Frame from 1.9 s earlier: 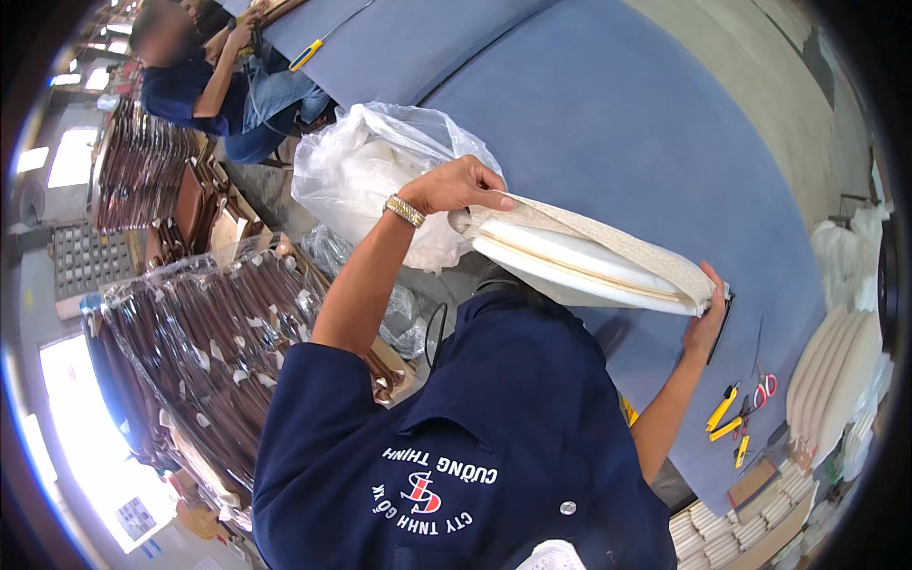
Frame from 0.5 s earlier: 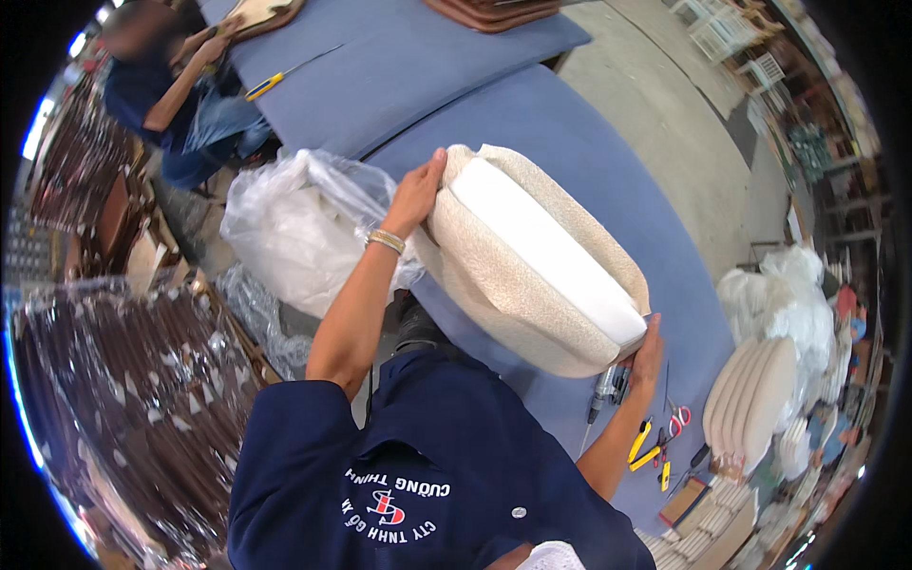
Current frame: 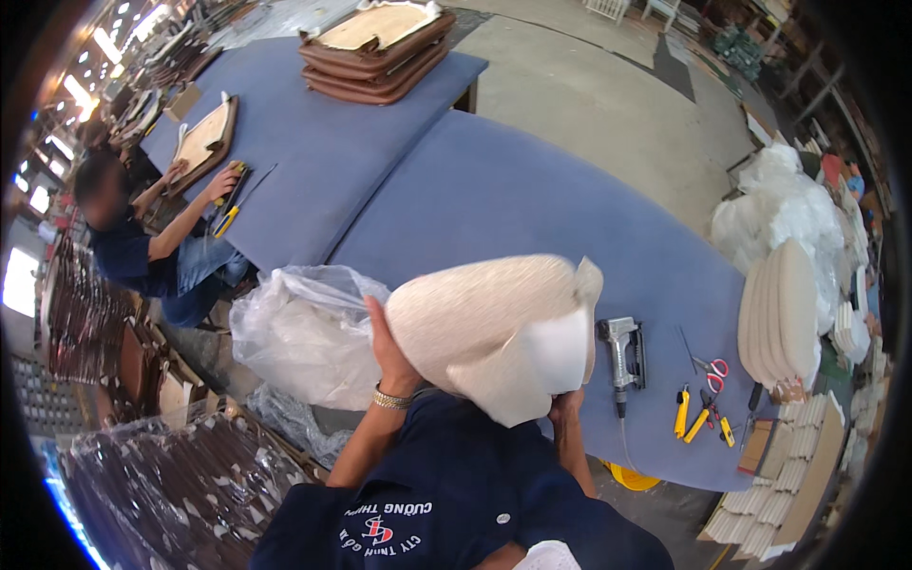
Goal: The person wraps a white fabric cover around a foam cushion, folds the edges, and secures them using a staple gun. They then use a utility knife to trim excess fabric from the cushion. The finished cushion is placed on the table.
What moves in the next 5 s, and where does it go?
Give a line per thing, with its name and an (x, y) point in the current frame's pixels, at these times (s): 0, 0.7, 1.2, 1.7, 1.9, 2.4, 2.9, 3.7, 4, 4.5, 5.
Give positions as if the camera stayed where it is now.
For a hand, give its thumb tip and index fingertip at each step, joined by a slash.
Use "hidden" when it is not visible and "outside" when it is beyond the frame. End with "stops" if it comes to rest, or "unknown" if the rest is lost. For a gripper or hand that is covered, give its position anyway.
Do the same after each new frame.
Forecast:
foam cushion with cream fabric cover: (492, 331) (491, 298) (493, 297) (470, 297) (477, 287) (500, 293) (488, 300) (524, 344) (528, 331) (544, 308) (543, 307)
left hand: (373, 299)/(416, 275) (481, 339)/(456, 282) (473, 385)/(440, 335) (487, 245)/(459, 215) (500, 229)/(487, 220) (510, 288)/(504, 247) (460, 367)/(471, 316) (555, 328)/(578, 267) (558, 330)/(571, 284) (552, 324)/(576, 280) (547, 326)/(570, 291)
right hand: (578, 364)/(561, 356) (532, 318)/(521, 322) (528, 274)/(524, 284) (515, 278)/(514, 284) (511, 289)/(507, 294) (490, 321)/(497, 311) (559, 280)/(554, 297) (577, 297)/(569, 317) (579, 296)/(575, 319) (573, 304)/(576, 320) (573, 307)/(571, 320)

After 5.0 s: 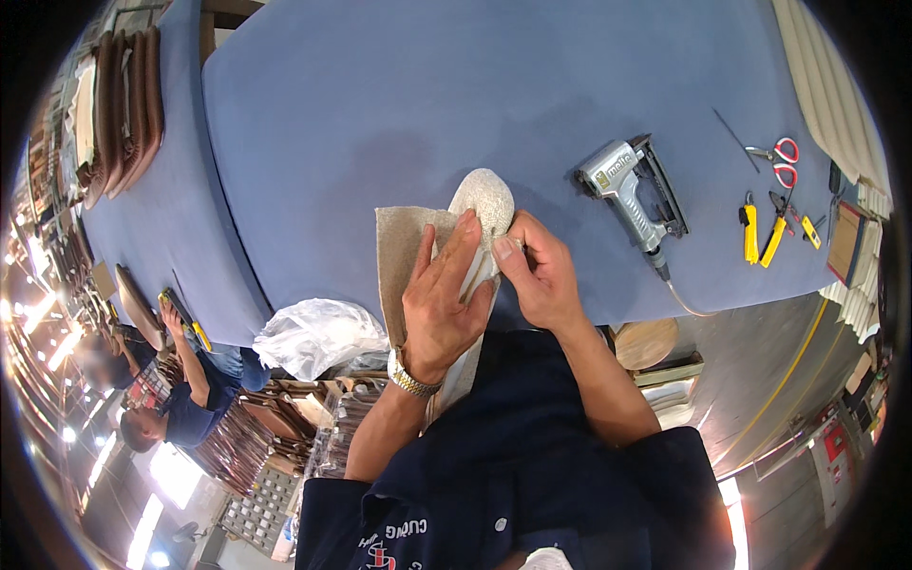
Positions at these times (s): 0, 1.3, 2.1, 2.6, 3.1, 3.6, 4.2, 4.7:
foam cushion with cream fabric cover: (449, 278) (473, 275) (483, 260) (478, 275) (475, 262) (479, 266) (521, 314) (553, 331)
silver pneumatic staple gun: (633, 192) (571, 319) (561, 295) (578, 320) (572, 308) (575, 288) (667, 234) (674, 245)
left hand: (480, 278)/(478, 217) (503, 274)/(505, 228) (518, 277)/(514, 224) (512, 275)/(505, 202) (498, 276)/(504, 211) (513, 270)/(510, 207) (558, 301)/(597, 256) (597, 290)/(603, 230)
right hand: (497, 243)/(509, 256) (560, 331)/(560, 255) (551, 335)/(553, 238) (565, 329)/(568, 254) (561, 325)/(560, 244) (565, 322)/(558, 232) (687, 243)/(705, 214) (746, 227)/(751, 216)

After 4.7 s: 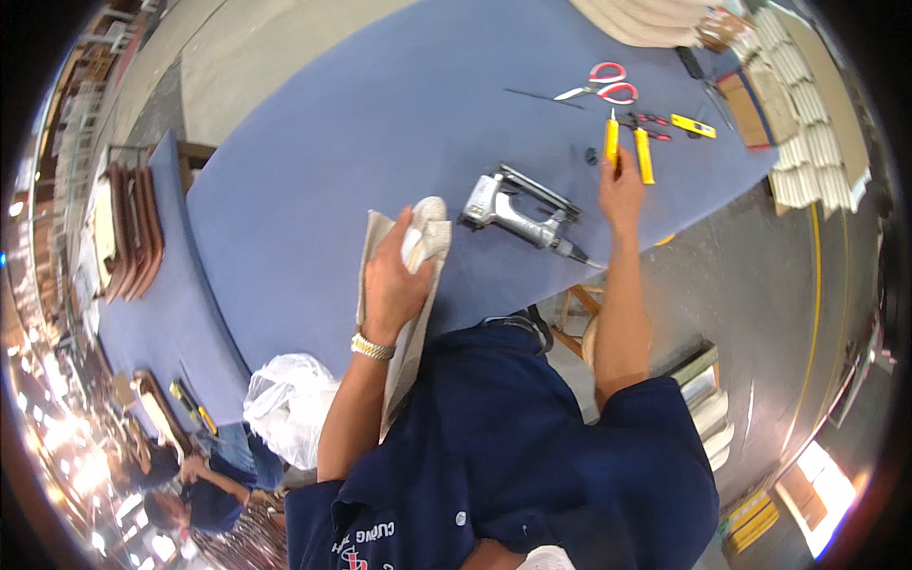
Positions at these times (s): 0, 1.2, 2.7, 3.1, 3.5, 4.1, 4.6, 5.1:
foam cushion with cream fabric cover: (410, 302) (385, 310) (369, 261) stops
yellow utility knife: (611, 142) (415, 176) (570, 157) stops
yellow spare blade case: (693, 125) (693, 125) (638, 166) (611, 216) (596, 213) (605, 217) (601, 226) (604, 226)
yellow blade case cap with label: hidden hidden hidden (629, 201) (623, 176) (629, 154) stops
left hand: (435, 257)/(410, 209) (338, 371)/(333, 367) (647, 171)/(625, 150) (612, 229)/(600, 195) (605, 227)/(586, 196) (601, 236)/(592, 220) (614, 229)/(593, 227) (629, 220)/(608, 221)
right hand: (605, 159)/(610, 149) (406, 176)/(397, 174) (653, 199)/(643, 192) (617, 206)/(607, 204) (620, 167)/(617, 168) (611, 199)/(597, 210) (613, 211)/(612, 215) (631, 213)/(634, 209)

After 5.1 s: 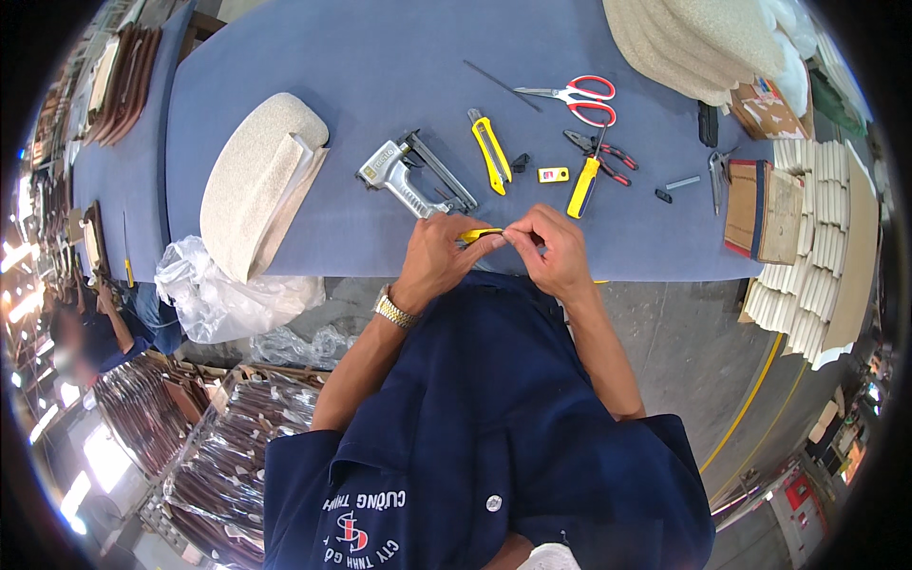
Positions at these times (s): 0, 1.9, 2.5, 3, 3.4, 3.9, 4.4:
yellow spare blade case: (476, 235) (489, 261) (481, 249) (467, 256) (462, 232) (472, 232) (507, 237)
yellow blade case cap with label: (553, 174) (553, 174) (553, 174) (553, 174) (549, 176) (519, 222) (527, 233)
steel snap-off blade: hidden (524, 270) (540, 241) (615, 216) stops
left hand: (504, 241)/(487, 232) (510, 279)/(501, 242) (500, 248)/(497, 241) (476, 249)/(488, 232) (465, 254)/(458, 217) (461, 252)/(471, 212) (494, 258)/(502, 198)
right hand: (507, 235)/(513, 232) (519, 271)/(525, 263) (577, 233)/(576, 234) (633, 191)/(634, 187) (556, 189)/(557, 177) (532, 217)/(524, 209) (527, 231)/(520, 222)

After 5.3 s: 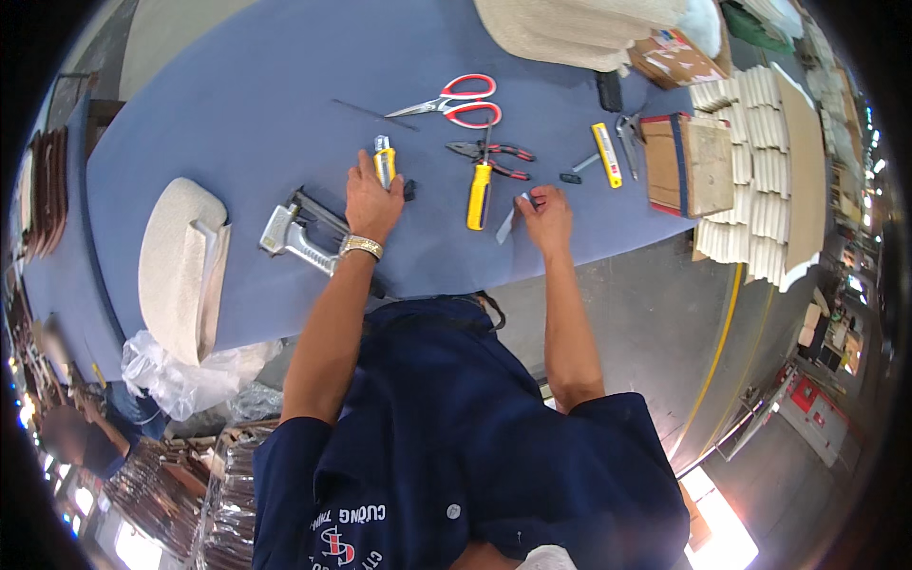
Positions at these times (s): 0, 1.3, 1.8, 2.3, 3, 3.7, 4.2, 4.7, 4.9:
steel snap-off blade: (509, 221) (437, 240) (378, 264) (382, 289) (375, 306) (377, 317) (379, 317) (413, 282) (483, 241)
black knife blade slider: (570, 178) (572, 179) (557, 190) (443, 249) (416, 286) (417, 298) (420, 301) hidden hidden
left hand: (396, 178)/(359, 153) (423, 237)/(424, 201) (370, 263)/(364, 226) (382, 277)/(384, 220) (366, 289)/(381, 239) (365, 294)/(383, 247) (367, 297)/(391, 254) (395, 218)/(388, 176) (402, 172)/(370, 140)
right hand: (523, 201)/(534, 197) (561, 191)/(572, 173) (551, 199)/(561, 184) (445, 245)/(440, 235) (416, 283)/(404, 275) (412, 301)/(405, 297) (417, 303)/(409, 299) (453, 276)/(457, 283) (509, 253)/(507, 262)

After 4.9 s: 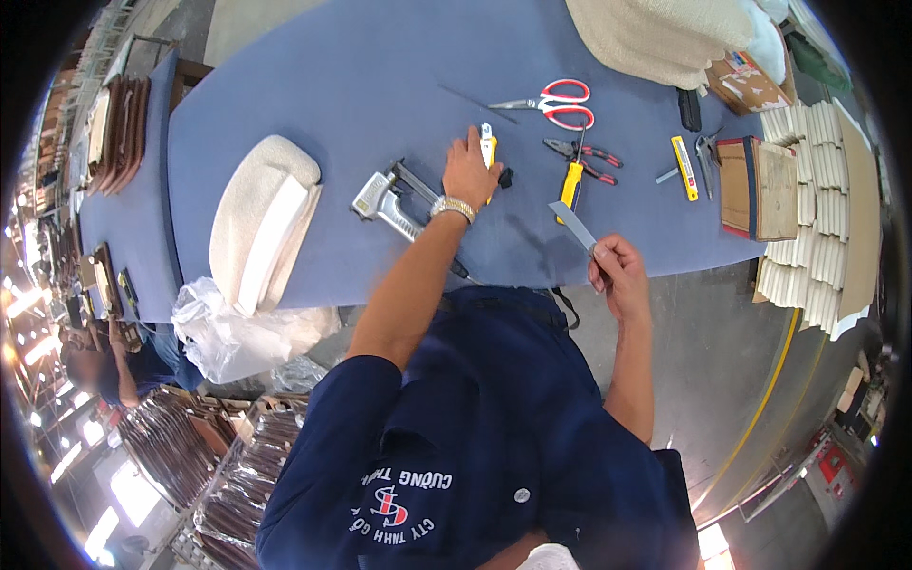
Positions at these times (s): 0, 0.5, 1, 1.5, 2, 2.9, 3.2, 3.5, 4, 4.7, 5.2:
yellow utility knife: (487, 154) (404, 183) (413, 189) (421, 192) (439, 200) (446, 213) (433, 221) (399, 219) (390, 224) (372, 217) (373, 225)
steel snap-off blade: (574, 227) (495, 211) (489, 218) (485, 220) (475, 221) (439, 208) (425, 214) hidden hidden hidden hidden
black knife blade slider: hidden hidden hidden hidden hidden (473, 234) (454, 237) (420, 229) hidden hidden hidden
black knife end cap: (506, 177) (506, 177) (506, 177) (506, 177) (506, 177) (506, 177) (506, 177) (509, 174) (500, 209) (448, 214) (447, 218)
left hand: (496, 163)/(468, 129) (395, 155)/(391, 149) (396, 161)/(396, 150) (404, 165)/(406, 150) (429, 172)/(422, 154) (445, 184)/(430, 158) (429, 191)/(420, 171) (379, 190)/(385, 175) (352, 201)/(356, 168) (329, 221)/(297, 160) (331, 233)/(309, 150)
right hand: (593, 247)/(590, 256) (527, 230)/(529, 242) (520, 234)/(525, 245) (517, 239)/(524, 248) (499, 242)/(503, 244) (484, 249)/(491, 242) (467, 237)/(475, 235) (498, 173)/(509, 160) (500, 211)/(497, 197) (456, 215)/(453, 196) (452, 218)/(431, 204)

